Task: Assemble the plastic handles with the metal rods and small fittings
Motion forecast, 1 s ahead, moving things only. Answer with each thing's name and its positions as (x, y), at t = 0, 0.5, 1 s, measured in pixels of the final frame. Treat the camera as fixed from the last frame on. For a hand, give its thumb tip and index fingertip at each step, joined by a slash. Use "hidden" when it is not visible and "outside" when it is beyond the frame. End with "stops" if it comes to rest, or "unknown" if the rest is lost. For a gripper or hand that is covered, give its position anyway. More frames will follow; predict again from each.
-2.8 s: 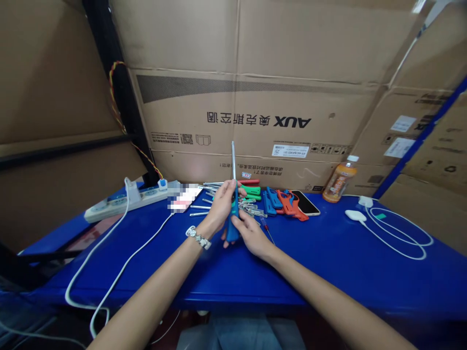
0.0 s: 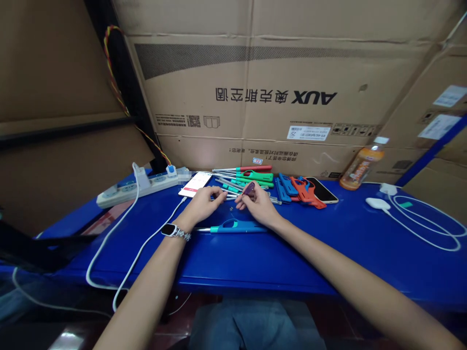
small screwdriver with red-purple handle: (247, 191) (257, 186) (259, 185)
left hand: (229, 193)/(224, 204) (235, 207)/(234, 203) (235, 205)/(236, 205)
right hand: (239, 196)/(244, 193) (248, 187)/(256, 185) (250, 185)/(257, 184)

